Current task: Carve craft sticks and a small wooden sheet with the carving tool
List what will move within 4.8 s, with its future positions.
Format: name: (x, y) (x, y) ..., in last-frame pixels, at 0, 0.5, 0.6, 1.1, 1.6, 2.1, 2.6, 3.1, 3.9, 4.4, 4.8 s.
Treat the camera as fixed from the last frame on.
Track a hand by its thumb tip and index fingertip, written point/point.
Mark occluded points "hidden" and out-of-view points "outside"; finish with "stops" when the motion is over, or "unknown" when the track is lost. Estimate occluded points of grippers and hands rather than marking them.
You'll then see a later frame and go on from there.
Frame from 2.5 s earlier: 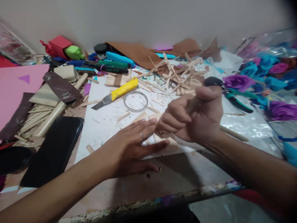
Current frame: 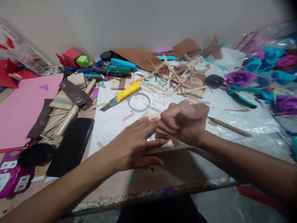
wooden-handled carving tool: (178, 117) (203, 110) (249, 97) (188, 113) (186, 108) (185, 108) (187, 108) (188, 111) (195, 106) (186, 112) (182, 115)
small wooden sheet: (162, 136) (167, 135) (165, 130) (165, 134) (165, 132) (165, 132) (165, 132) (166, 133) (166, 131) (165, 134) (165, 136)
right hand: (176, 108)/(186, 129) (248, 72)/(213, 121) unknown

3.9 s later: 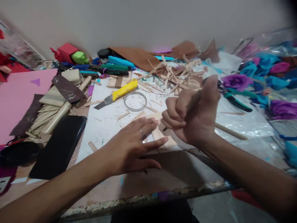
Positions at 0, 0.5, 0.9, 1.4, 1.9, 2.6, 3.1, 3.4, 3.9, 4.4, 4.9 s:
wooden-handled carving tool: (190, 105) (181, 111) (176, 114) (179, 114) (182, 114) (180, 120) (173, 123) (180, 118) (185, 113) (180, 113) (174, 113)
small wooden sheet: (161, 131) (160, 135) (160, 137) (161, 135) (162, 136) (160, 137) (156, 138) (160, 137) (160, 136) stops
right hand: (230, 58)/(192, 117) (197, 93)/(180, 131) (184, 99)/(176, 135) (184, 102)/(184, 130) (189, 94)/(188, 126) (179, 102)/(186, 133) (175, 109)/(181, 133) (190, 96)/(188, 131) (196, 87)/(187, 125) (181, 92)/(186, 126) (181, 84)/(180, 126)

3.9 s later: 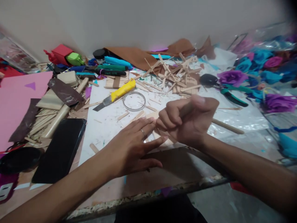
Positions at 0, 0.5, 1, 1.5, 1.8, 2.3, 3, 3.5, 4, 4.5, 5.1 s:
wooden-handled carving tool: (184, 111) (179, 112) (174, 112) (173, 117) (199, 105) (184, 110) (177, 114) (180, 114) (178, 118) (175, 125) (192, 110)
right hand: (194, 87)/(186, 123) (180, 92)/(186, 124) (179, 84)/(180, 124) (176, 97)/(178, 127) (223, 66)/(199, 122) (185, 89)/(188, 123) (170, 98)/(187, 127) (182, 96)/(187, 125) (175, 105)/(185, 129) (181, 112)/(184, 130) (174, 87)/(178, 119)

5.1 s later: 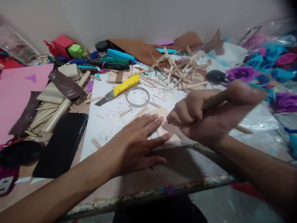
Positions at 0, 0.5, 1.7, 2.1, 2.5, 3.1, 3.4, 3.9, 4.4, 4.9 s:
wooden-handled carving tool: (207, 104) (192, 107) (210, 92) (212, 95) (207, 99) (200, 101) (198, 99) stops
left hand: (163, 160)/(170, 137) (164, 160)/(171, 137) (164, 161)/(170, 134) (163, 140)/(162, 136) (163, 137)/(163, 138) (162, 135)/(167, 137) (162, 139)/(167, 141) (162, 141)/(166, 144) (163, 143)/(163, 147) (164, 142)/(163, 146)
right hand: (188, 77)/(189, 114) (199, 83)/(198, 122) (239, 30)/(209, 106) (231, 52)/(217, 110) (220, 72)/(212, 112) (205, 80)/(207, 113) (207, 75)/(204, 112) (209, 72)/(204, 111) (203, 81)/(203, 114) (202, 70)/(204, 112)

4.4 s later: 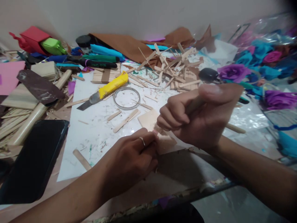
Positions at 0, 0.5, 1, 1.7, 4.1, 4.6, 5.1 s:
wooden-handled carving tool: (190, 108) (190, 107) (189, 111) (210, 107) (160, 126) (210, 103) (209, 112)
left hand: (156, 151)/(156, 156) (157, 150)/(156, 155) (157, 155)/(156, 157) (155, 152)/(158, 148) (159, 149)/(154, 156) (155, 146)/(156, 152) (154, 145)/(158, 145)
right hand: (197, 84)/(198, 122) (195, 70)/(199, 119) (223, 70)/(191, 126) unknown

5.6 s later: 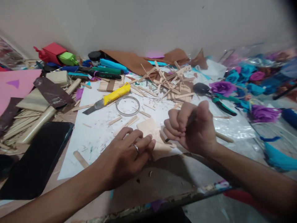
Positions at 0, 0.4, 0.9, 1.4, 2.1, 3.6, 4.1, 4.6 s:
wooden-handled carving tool: (187, 124) (190, 114) (196, 120) (196, 121) (197, 123) (197, 134) (196, 130) (193, 132)
left hand: (148, 148)/(153, 143) (147, 159)/(162, 151) (153, 167)/(166, 152) (156, 170)/(166, 152) (159, 172)/(169, 154) (157, 172)/(169, 154) stops
right hand: (213, 97)/(185, 130) (230, 85)/(191, 125) (225, 91)/(200, 135) (220, 93)/(200, 136) (206, 98)/(203, 140) (233, 108)/(206, 147) (202, 112)/(201, 144) (199, 113)/(201, 145)

